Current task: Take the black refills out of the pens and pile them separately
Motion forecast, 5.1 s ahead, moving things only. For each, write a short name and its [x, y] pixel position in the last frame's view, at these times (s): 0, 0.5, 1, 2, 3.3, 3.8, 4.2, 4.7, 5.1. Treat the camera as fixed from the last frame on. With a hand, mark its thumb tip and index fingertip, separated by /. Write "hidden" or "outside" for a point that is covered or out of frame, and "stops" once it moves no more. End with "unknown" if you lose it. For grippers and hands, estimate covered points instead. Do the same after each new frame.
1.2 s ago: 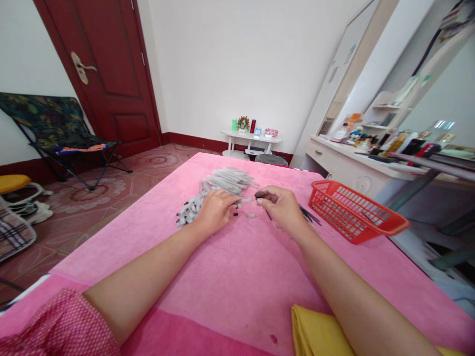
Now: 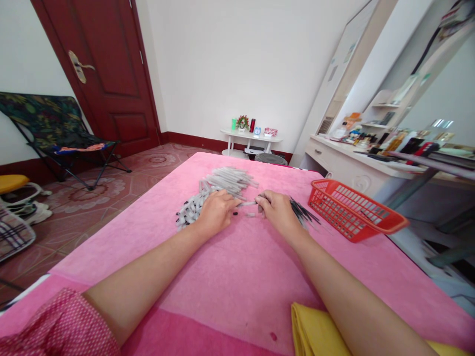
translucent grey pen: [247, 203] [248, 203] [247, 203] [244, 203] [252, 200] [253, 203] [248, 208] [259, 193] [259, 195]
small black end plug: [235, 213] [235, 213] [235, 213] [235, 213] hidden hidden hidden [244, 202] [245, 202]
left hand: [232, 208]/[242, 206] [234, 208]/[243, 205] [234, 208]/[241, 205] [233, 208]/[242, 205] [243, 210]/[246, 200] [238, 212]/[244, 211] [238, 210]/[242, 210] [246, 206]/[250, 203] [249, 204]/[248, 197]
right hand: [258, 198]/[258, 208] [257, 195]/[261, 213] [257, 196]/[259, 207] [254, 201]/[258, 205] [266, 187]/[266, 193] [252, 210]/[252, 211] [250, 219]/[252, 217] [249, 204]/[248, 204] [248, 205]/[246, 203]

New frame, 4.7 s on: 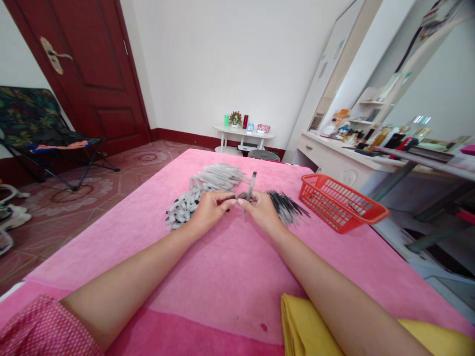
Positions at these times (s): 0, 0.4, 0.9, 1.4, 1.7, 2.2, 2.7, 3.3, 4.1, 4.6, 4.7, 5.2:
translucent grey pen: [250, 189] [250, 191] [266, 182] [259, 185] [259, 186] [258, 186] [258, 193] [318, 170] hidden hidden hidden hidden
left hand: [237, 202]/[241, 199] [239, 200]/[239, 193] [241, 202]/[242, 196] [237, 197]/[239, 195] [238, 200]/[238, 195] [240, 202]/[232, 215] [240, 209]/[236, 220] [248, 221]/[241, 233] [216, 194]/[219, 188] [220, 195]/[224, 194] [227, 194]/[229, 197] [234, 195]/[235, 196]
right hand: [239, 200]/[239, 200] [239, 201]/[237, 199] [263, 177]/[258, 182] [258, 179]/[253, 188] [259, 179]/[254, 187] [252, 184]/[249, 192] [257, 187]/[251, 195] [318, 173]/[320, 168] [248, 208]/[238, 196] [249, 205]/[235, 198] [250, 201]/[236, 194] [266, 197]/[264, 195]

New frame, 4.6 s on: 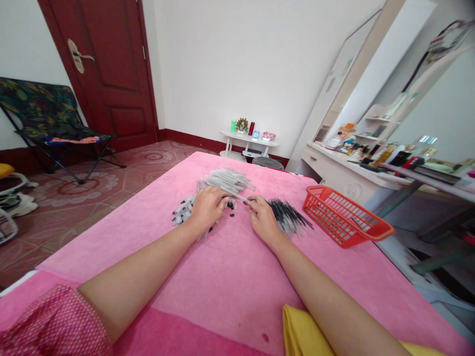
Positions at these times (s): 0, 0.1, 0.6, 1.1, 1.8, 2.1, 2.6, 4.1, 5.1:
translucent grey pen: [237, 198] [239, 196] [231, 204] [228, 199] [223, 193] [223, 193] [225, 196] [235, 201] [238, 202]
thin black refill: hidden hidden hidden [263, 207] [250, 199] [250, 199] [249, 199] [247, 202] hidden
left hand: [227, 200]/[231, 199] [235, 200]/[236, 203] [242, 201]/[242, 202] [236, 196]/[236, 196] [224, 186]/[224, 189] [222, 185]/[223, 188] [234, 194]/[231, 193] [236, 195]/[235, 197] [241, 200]/[238, 198]
right hand: [254, 212]/[241, 203] [256, 208]/[243, 200] [272, 205]/[269, 203] [269, 212]/[268, 214] [259, 205]/[254, 205] [259, 204]/[253, 204] [260, 201]/[257, 202] [249, 205]/[244, 202] [248, 205]/[247, 203]

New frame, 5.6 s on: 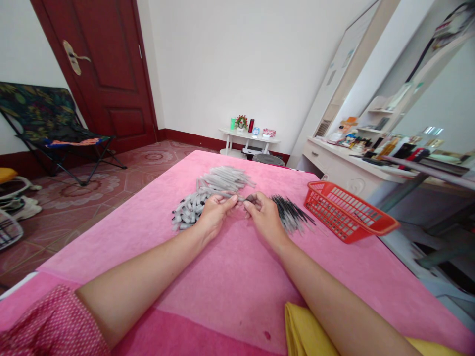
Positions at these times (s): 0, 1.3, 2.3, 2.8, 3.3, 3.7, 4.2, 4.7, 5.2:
left hand: [240, 197]/[237, 196] [241, 199]/[238, 198] [241, 198]/[237, 200] [242, 199]/[238, 203] [242, 199]/[242, 211] [243, 202]/[240, 215] [244, 206]/[242, 216] [246, 211]/[242, 217] [246, 213]/[243, 217]
right hand: [246, 200]/[247, 205] [248, 200]/[247, 214] [244, 202]/[245, 214] [245, 201]/[244, 209] [241, 209]/[238, 204] [243, 212]/[238, 210] [243, 214]/[237, 204] [244, 215]/[237, 208] [244, 217]/[237, 210]

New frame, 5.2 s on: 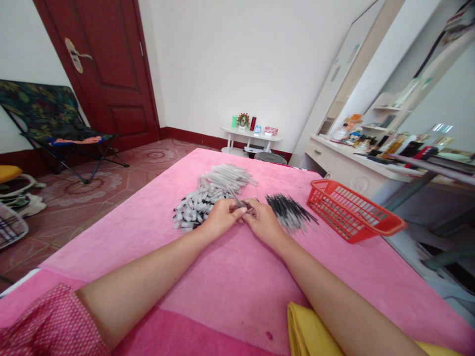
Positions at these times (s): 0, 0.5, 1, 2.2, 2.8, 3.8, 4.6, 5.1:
translucent grey pen: [239, 202] [239, 203] [239, 204] [233, 199] [231, 199] [229, 199] [248, 194] [259, 198]
left hand: [248, 211]/[245, 216] [248, 212]/[247, 215] [246, 213]/[245, 218] [239, 195]/[237, 201] [235, 192]/[234, 198] [234, 192]/[232, 198] [241, 199]/[243, 202] [251, 209]/[259, 215]
right hand: [245, 215]/[239, 209] [245, 215]/[238, 209] [244, 216]/[238, 210] [252, 212]/[249, 204] [248, 208]/[240, 195] [252, 197]/[252, 193] [264, 187]/[263, 190] [274, 182]/[273, 189]

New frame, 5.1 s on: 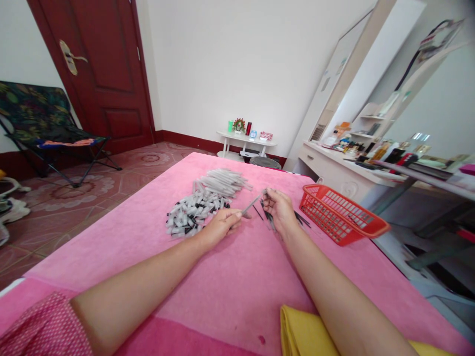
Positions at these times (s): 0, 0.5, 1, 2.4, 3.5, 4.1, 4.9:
translucent grey pen: [252, 203] [251, 202] [249, 202] [337, 189] hidden hidden hidden
translucent grey pen: hidden hidden hidden hidden [228, 193] [238, 199] [228, 202]
left hand: [244, 214]/[252, 219] [240, 208]/[244, 218] [236, 212]/[238, 220] [240, 217]/[244, 213] [241, 227]/[243, 229] [239, 214]/[242, 209] [229, 198]/[227, 198]
right hand: [267, 187]/[267, 194] [262, 193]/[263, 195] [259, 190]/[262, 198] [335, 184]/[336, 183] [234, 205]/[224, 198] [248, 202]/[243, 201] [261, 213]/[260, 214]

